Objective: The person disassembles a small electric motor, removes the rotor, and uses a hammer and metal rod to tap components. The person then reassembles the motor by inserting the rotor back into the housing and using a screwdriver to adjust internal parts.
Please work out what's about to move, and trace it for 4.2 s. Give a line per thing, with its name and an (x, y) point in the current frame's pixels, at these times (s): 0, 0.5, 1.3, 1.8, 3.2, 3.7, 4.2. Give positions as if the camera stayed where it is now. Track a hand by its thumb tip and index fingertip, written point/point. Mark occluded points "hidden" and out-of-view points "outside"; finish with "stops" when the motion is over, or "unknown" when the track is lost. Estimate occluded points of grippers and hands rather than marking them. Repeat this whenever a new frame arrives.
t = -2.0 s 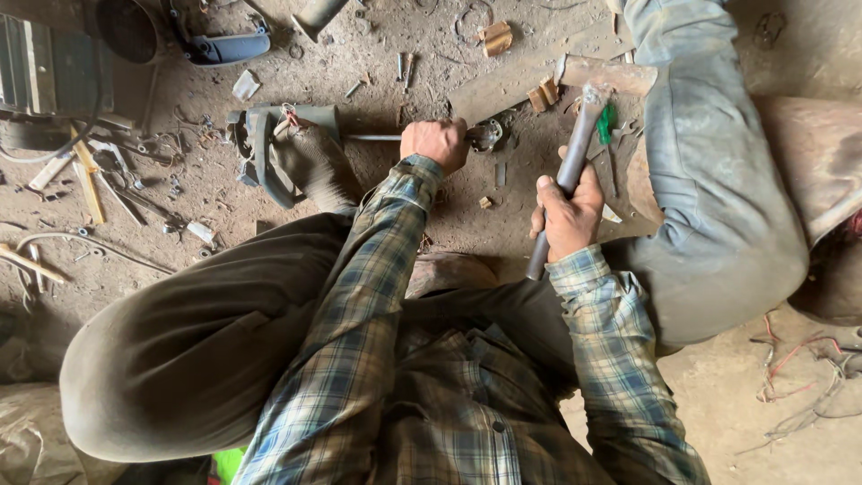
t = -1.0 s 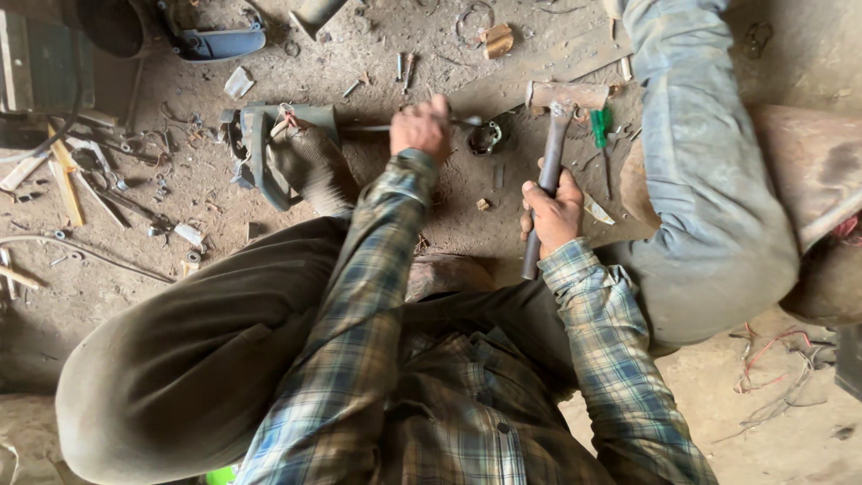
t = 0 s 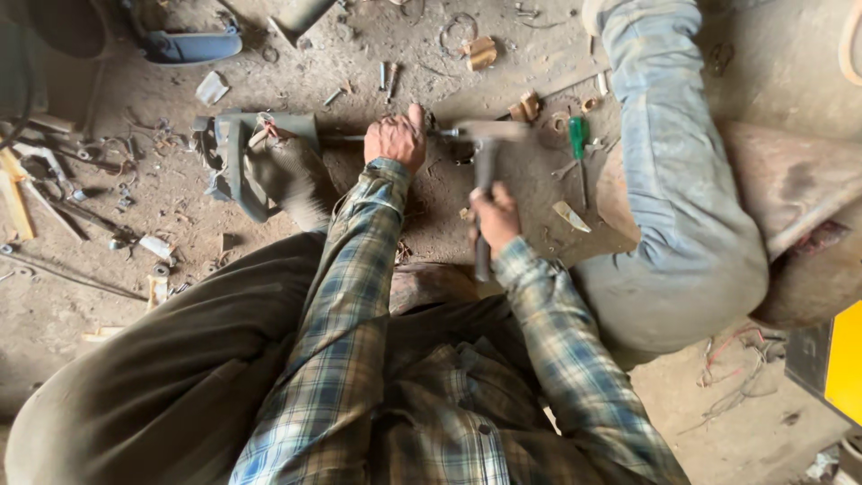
metal-handled hammer: (485, 183) (500, 175) (522, 157) (529, 167) (510, 158) (499, 152) (476, 159)
long thin metal rod: (391, 136) (392, 131) (363, 123) (372, 125) stops
left hand: (412, 119)/(407, 117) (415, 115)/(411, 115) (380, 105)/(377, 109) (378, 108)/(376, 108) (378, 103)/(378, 106) (380, 103)/(381, 97) (378, 98)/(377, 95)
right hand: (477, 187)/(476, 183) (508, 184)/(509, 185) (504, 147)/(505, 147) (511, 153)/(513, 155) (503, 157)/(501, 155) (487, 157)/(487, 153) (471, 163)/(473, 150)

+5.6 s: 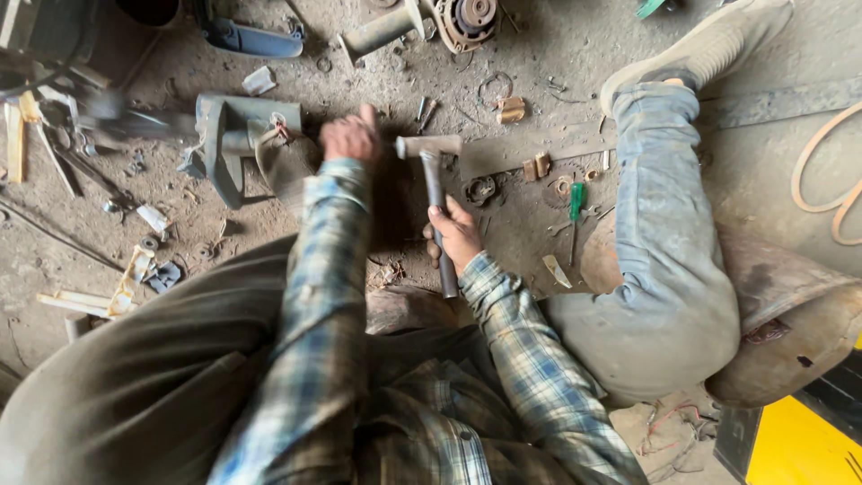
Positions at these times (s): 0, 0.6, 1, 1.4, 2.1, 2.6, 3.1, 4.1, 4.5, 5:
metal-handled hammer: (436, 198) (499, 182) (505, 226) (493, 159) (493, 159) (493, 159) (493, 159) hidden hidden hidden
long thin metal rod: (342, 143) (400, 128) (416, 67) (416, 67) (416, 67) (416, 67) (416, 67) hidden hidden hidden
motor rotor with fan: (132, 121) (132, 121) (132, 121) (132, 121) (132, 121) outside outside (445, 283) (425, 301) (444, 248)
left hand: (370, 127)/(363, 125) (454, 143)/(457, 120) (401, 166)/(406, 148) outside outside outside outside outside outside outside
right hand: (439, 213)/(439, 199) (483, 185)/(488, 175) (514, 204)/(544, 163) outside (814, 140)/(850, 70) (564, 163)/(561, 93) (519, 185)/(513, 112) outside outside/(353, 445) (411, 443)/(379, 328)

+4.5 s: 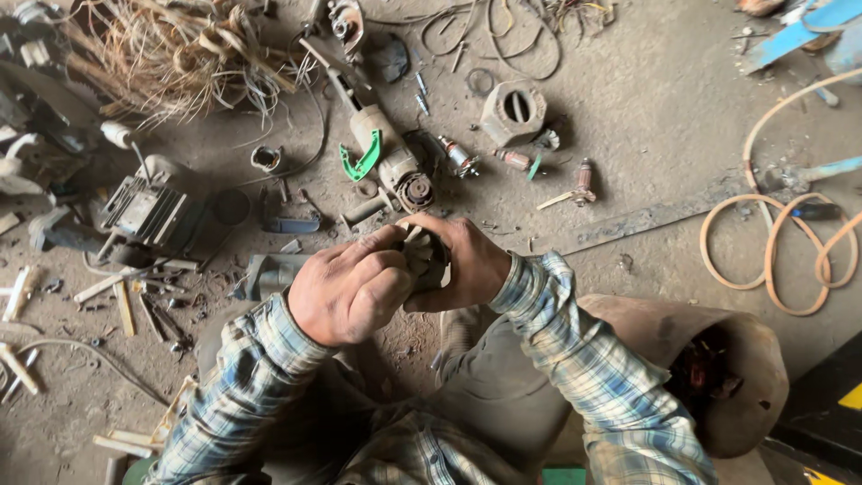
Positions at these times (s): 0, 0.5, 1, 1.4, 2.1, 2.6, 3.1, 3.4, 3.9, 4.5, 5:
motor rotor with fan: (424, 259) (424, 265) (419, 262) (421, 264) (445, 276) (439, 265) (423, 255) (412, 264) (438, 250) (459, 250) (448, 255)
left hand: (402, 277)/(401, 266) (398, 274)/(401, 235) (401, 262)/(381, 217) (413, 270)/(393, 206) (418, 285)/(419, 241) (429, 268)/(413, 232) (419, 247)/(404, 208) (393, 274)/(394, 221) (431, 308)/(394, 188) (455, 297)/(426, 187) (453, 302)/(416, 188)
right hand: (411, 308)/(396, 229) (418, 303)/(404, 255) (414, 310)/(397, 238) (417, 314)/(403, 251) (450, 302)/(413, 239) (432, 312)/(411, 245) (396, 291)/(412, 210) (396, 314)/(404, 236) (437, 265)/(427, 205) (439, 303)/(442, 218) (431, 281)/(424, 242)

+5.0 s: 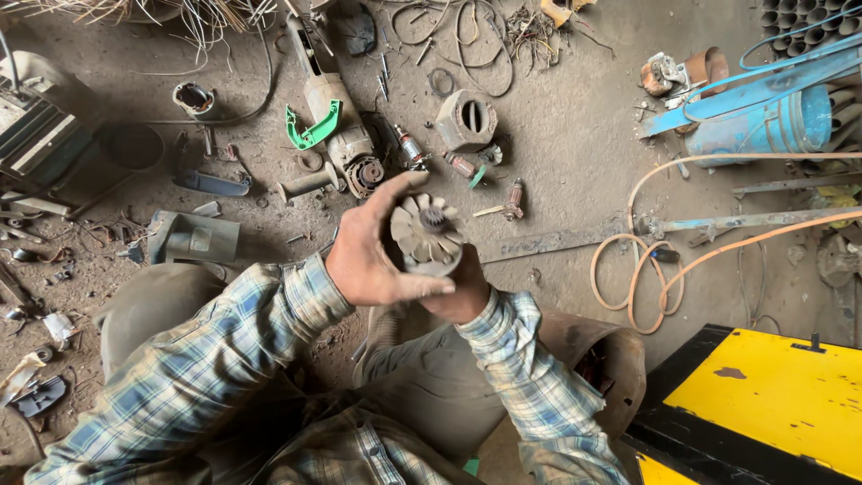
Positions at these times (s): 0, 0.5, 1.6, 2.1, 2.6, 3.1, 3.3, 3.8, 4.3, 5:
motor rotor with fan: (430, 242) (417, 240) (426, 238) (439, 263) (435, 263) (444, 260) (442, 257) (439, 268) (427, 257) (406, 241)
left hand: (446, 291)/(422, 171) (440, 282)/(411, 167) (445, 289)/(431, 202) (449, 318)/(443, 229) (446, 315)/(456, 224) (448, 310)/(460, 214) (451, 310)/(461, 213) (443, 329)/(443, 207) (410, 307)/(432, 209) (376, 269)/(396, 190)
right hand: (410, 267)/(405, 226) (408, 270)/(406, 233) (410, 281)/(416, 231) (415, 290)/(421, 244) (428, 282)/(443, 239) (444, 290)/(456, 252) (438, 278)/(455, 250) (426, 284)/(471, 251) (432, 267)/(458, 244) (416, 264)/(441, 246)

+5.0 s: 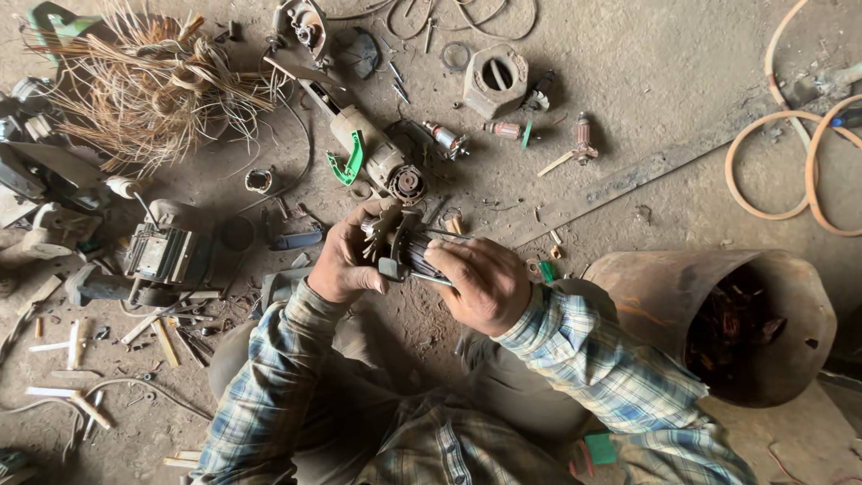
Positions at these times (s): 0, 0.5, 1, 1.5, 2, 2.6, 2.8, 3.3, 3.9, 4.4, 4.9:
motor rotor with fan: (408, 251) (419, 249) (425, 237) (412, 243) (414, 235) (408, 247) (406, 251) (394, 222) (404, 247) (422, 254) (415, 252)
left hand: (378, 288)/(396, 203) (402, 293)/(398, 203) (397, 255)/(391, 196) (407, 228)/(392, 202) (418, 222)/(399, 201) (427, 259)/(390, 203) (434, 276)/(368, 195) (412, 230)/(348, 184) (421, 279)/(355, 203) (436, 281)/(377, 203) (429, 297)/(405, 214)
right hand: (430, 268)/(432, 248) (432, 273)/(447, 232) (435, 266)/(443, 225) (409, 287)/(427, 207) (438, 253)/(435, 212) (424, 280)/(432, 216) (424, 278)/(427, 212) (441, 260)/(442, 244) (459, 254)/(455, 253) (457, 260)/(459, 256) (465, 263)/(464, 259)

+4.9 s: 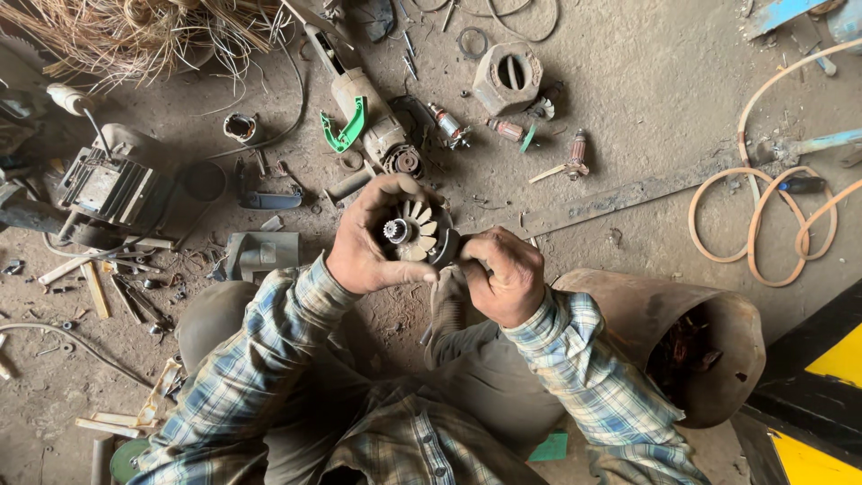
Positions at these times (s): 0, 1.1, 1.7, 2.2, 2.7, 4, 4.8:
motor rotor with fan: (419, 233) (436, 238) (434, 240) (438, 239) (432, 203) (440, 223) (469, 196)
left hand: (429, 281)/(415, 192) (449, 273)/(446, 206) (447, 267)/(443, 210) (452, 261)/(446, 214) (391, 164)/(415, 170) (405, 251)/(416, 152) (427, 189)/(427, 168)
right hand: (466, 252)/(469, 248) (469, 233)/(473, 216) (441, 253)/(440, 242) (495, 177)/(511, 164) (447, 227)/(446, 213) (484, 248)/(450, 240) (517, 198)/(465, 217)

